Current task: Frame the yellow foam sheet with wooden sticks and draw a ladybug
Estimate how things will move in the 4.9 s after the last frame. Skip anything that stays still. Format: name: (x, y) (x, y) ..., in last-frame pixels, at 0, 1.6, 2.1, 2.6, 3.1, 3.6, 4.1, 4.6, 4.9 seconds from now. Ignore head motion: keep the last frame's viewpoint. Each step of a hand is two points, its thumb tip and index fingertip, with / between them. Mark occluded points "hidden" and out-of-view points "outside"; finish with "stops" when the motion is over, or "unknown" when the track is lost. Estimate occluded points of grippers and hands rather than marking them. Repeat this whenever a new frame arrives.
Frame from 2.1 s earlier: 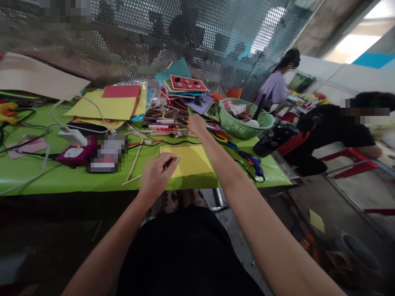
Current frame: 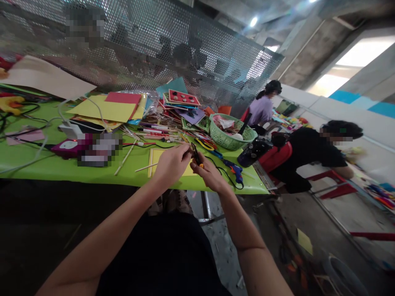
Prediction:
thin wooden stick: (159, 164) (164, 164) (178, 166) (173, 170) (172, 172) stops
left hand: (189, 153)/(189, 158) (180, 159)/(182, 161) (189, 160)/(189, 164) (186, 161)/(186, 167) (185, 163)/(190, 160) (187, 164)/(191, 163) stops
right hand: (189, 164)/(186, 159) (188, 165)/(188, 161) (191, 162)/(192, 166) (195, 163)/(194, 167) (194, 167)/(191, 162) (193, 165)/(191, 164) stops

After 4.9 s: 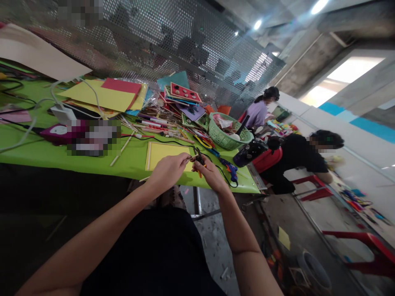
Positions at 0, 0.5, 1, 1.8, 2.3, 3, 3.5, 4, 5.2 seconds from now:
orange-handled wire cutters: (199, 160) (198, 160) (198, 159) (202, 160) (197, 162) (196, 166) (306, 180) (323, 201) (195, 139)
thin wooden stick: (170, 168) (169, 168) (170, 168) (177, 167) (176, 173) (175, 177) (186, 184) (205, 197) (171, 160)
left hand: (186, 161)/(189, 162) (186, 161)/(189, 164) (186, 160)/(188, 161) (193, 164)/(189, 166) (189, 168)/(186, 172) (193, 174)/(188, 178) (197, 186)/(195, 183) (216, 199)/(212, 197) (185, 152)/(188, 154)
right hand: (193, 161)/(191, 161) (192, 162)/(190, 162) (191, 158)/(193, 164) (202, 152)/(194, 156) (199, 159)/(192, 153) (195, 175)/(194, 164) (312, 185)/(314, 185) (323, 206)/(323, 210) (197, 143)/(188, 146)

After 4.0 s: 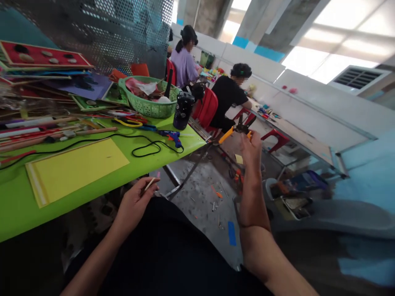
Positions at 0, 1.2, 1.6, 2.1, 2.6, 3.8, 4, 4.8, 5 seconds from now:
orange-handled wire cutters: (239, 131) (82, 133) (96, 94) (99, 105) (94, 121) (70, 105) (71, 103) (73, 104) (70, 109)
thin wooden stick: (147, 187) (61, 181) (17, 182) (0, 183) (5, 179) (13, 180) (11, 179) (18, 182) (16, 183)
left hand: (156, 184)/(158, 181) (72, 159)/(89, 156) (24, 167)/(50, 159) (16, 161)/(41, 157) (10, 158)/(46, 154) (20, 161)/(53, 163) (17, 161)/(53, 164) (24, 167)/(56, 167) (24, 166)/(55, 167)
right hand: (240, 135)/(242, 138) (75, 140)/(68, 150) (83, 96)/(86, 100) (79, 104)/(87, 109) (81, 124)/(89, 116) (54, 89)/(67, 111) (58, 84)/(63, 111) (61, 84)/(69, 112) (49, 105)/(70, 112)

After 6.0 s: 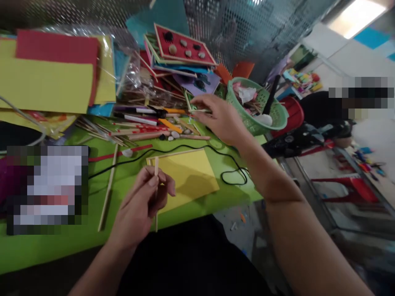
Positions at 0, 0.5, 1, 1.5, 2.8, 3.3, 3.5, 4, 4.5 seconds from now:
thin wooden stick: (156, 192) (177, 193) (175, 189) (203, 200) (179, 206) (179, 210) (179, 210) (191, 204) (194, 199)
left hand: (162, 176)/(163, 182) (172, 186)/(168, 182) (162, 184)/(158, 182) (209, 199)/(204, 202) (158, 216)/(163, 211) (157, 216)/(162, 213) (158, 216)/(163, 212) (162, 211)/(164, 211) (161, 209)/(162, 209)
right hand: (192, 114)/(188, 106) (213, 173)/(209, 175) (233, 216)/(234, 221) (204, 217)/(205, 214) (200, 200)/(193, 201) (195, 203)/(187, 206) (194, 204)/(188, 205) (213, 189)/(208, 187) (226, 188)/(222, 188)

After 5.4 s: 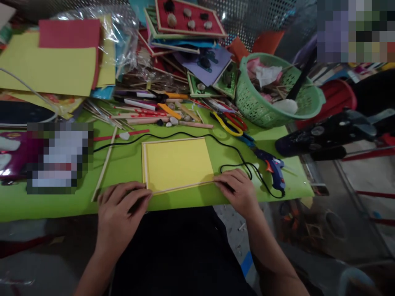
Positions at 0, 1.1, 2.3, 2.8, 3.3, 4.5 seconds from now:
thin wooden stick: (183, 187) (198, 207) (207, 148) (217, 119) (199, 135) (199, 135)
blue hot glue gun with cord: (272, 166) (272, 166) (272, 166) (272, 166) (272, 162) (289, 186)
left hand: (147, 193)/(150, 192) (135, 193)/(138, 180) unknown
right hand: (217, 180)/(213, 180) (227, 195)/(224, 195) (237, 167)/(236, 169) (227, 134)/(224, 131) (275, 171)/(282, 171) (278, 205)/(272, 193)

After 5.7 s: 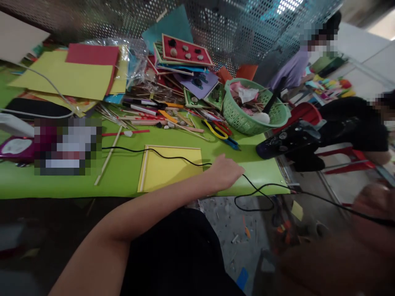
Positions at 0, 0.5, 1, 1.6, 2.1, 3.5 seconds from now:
blue hot glue gun with cord: hidden hidden outside (255, 172) (231, 166) (183, 189)
left hand: (234, 173)/(233, 176) (206, 111)/(206, 115) (208, 122)/(208, 126) (160, 163)/(164, 155) (161, 173)/(164, 157) (145, 179)/(151, 165)

